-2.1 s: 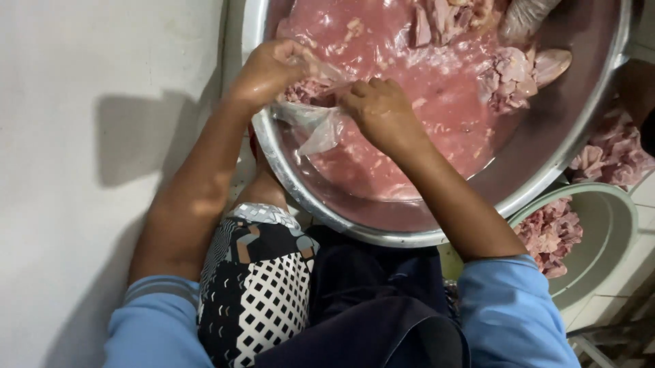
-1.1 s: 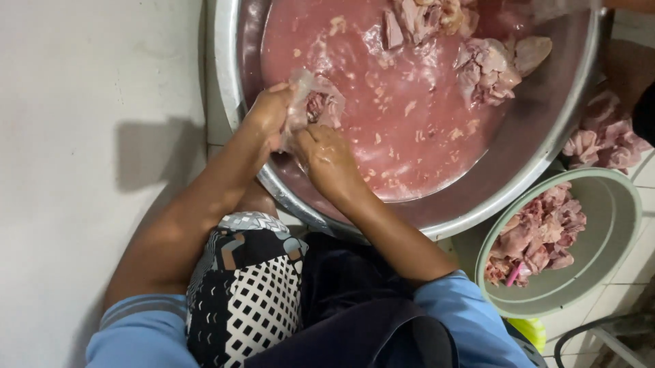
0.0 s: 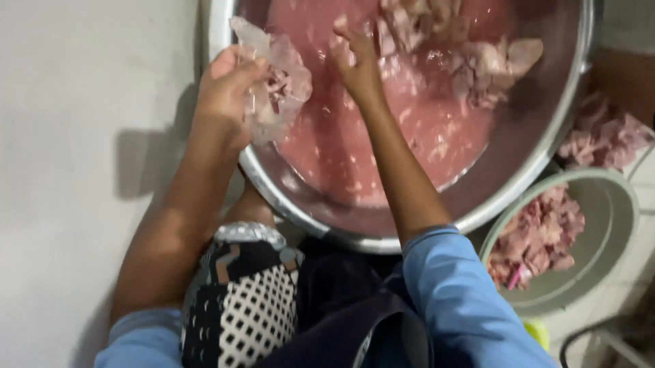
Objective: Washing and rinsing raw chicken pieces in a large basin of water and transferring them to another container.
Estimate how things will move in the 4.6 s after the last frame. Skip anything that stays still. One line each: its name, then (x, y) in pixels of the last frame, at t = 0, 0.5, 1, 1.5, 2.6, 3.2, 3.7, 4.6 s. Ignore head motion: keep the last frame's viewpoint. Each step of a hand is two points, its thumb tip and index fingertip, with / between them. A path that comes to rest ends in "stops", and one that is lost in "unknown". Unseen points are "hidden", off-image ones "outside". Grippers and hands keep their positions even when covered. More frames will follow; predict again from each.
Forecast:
clear plastic bag of chicken pieces: (274, 84) (255, 76) (258, 82) (265, 94) (284, 103) (273, 97) (269, 93) (296, 105)
small pink chicken piece: hidden hidden hidden (308, 179) (412, 52) hidden hidden hidden
left hand: (255, 67)/(255, 58) (234, 58)/(228, 47) (240, 68)/(232, 62) (258, 79)/(258, 70) (282, 93)/(278, 86) (276, 83)/(269, 82) stops
right hand: (331, 56)/(337, 34) (310, 103)/(306, 102) (294, 132)/(290, 119) (305, 174)/(302, 169) (416, 50)/(419, 32) (277, 96)/(272, 95) (286, 113)/(281, 104) (569, 150)/(570, 153)

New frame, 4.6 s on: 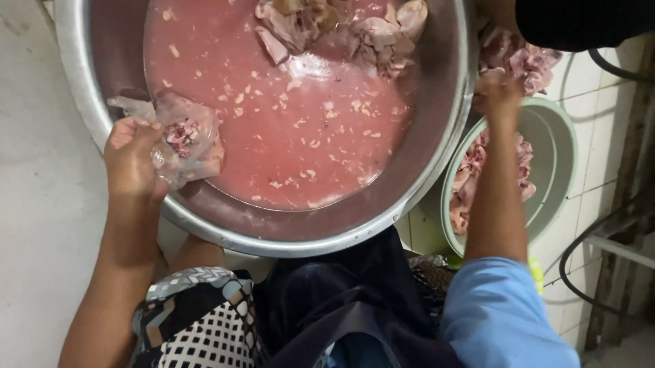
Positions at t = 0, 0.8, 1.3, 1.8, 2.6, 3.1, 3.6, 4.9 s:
clear plastic bag of chicken pieces: (184, 139) (180, 137) (175, 140) (180, 139) (175, 137) (174, 146) (168, 148) (180, 128)
plump pale chicken piece: hidden hidden (342, 110) (341, 38) hidden hidden hidden hidden
left hand: (153, 128)/(143, 125) (157, 120)/(140, 122) (156, 125)/(141, 125) (151, 130)/(144, 126) (153, 123)/(139, 124) (158, 138)/(152, 131) (166, 142)/(152, 126) (172, 138)/(176, 131)
right hand: (484, 78)/(486, 82) (354, 132)/(357, 125) (352, 108)/(353, 103) (339, 30)/(336, 27) (313, 133)/(315, 131) (283, 194)/(282, 192) (247, 212)/(238, 204) (197, 154)/(195, 149)

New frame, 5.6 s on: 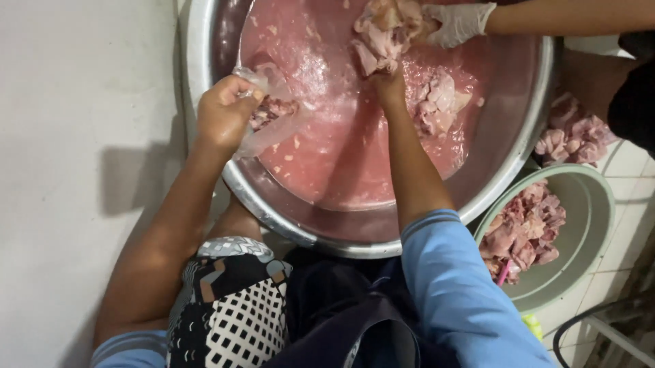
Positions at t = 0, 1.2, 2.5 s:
clear plastic bag of chicken pieces: (266, 110) (282, 117) (288, 119)
left hand: (256, 100)/(258, 98) (268, 102)/(271, 102) (273, 106)/(277, 104)
right hand: (373, 81)/(376, 76) (357, 193)/(360, 192) (446, 129)/(444, 128)

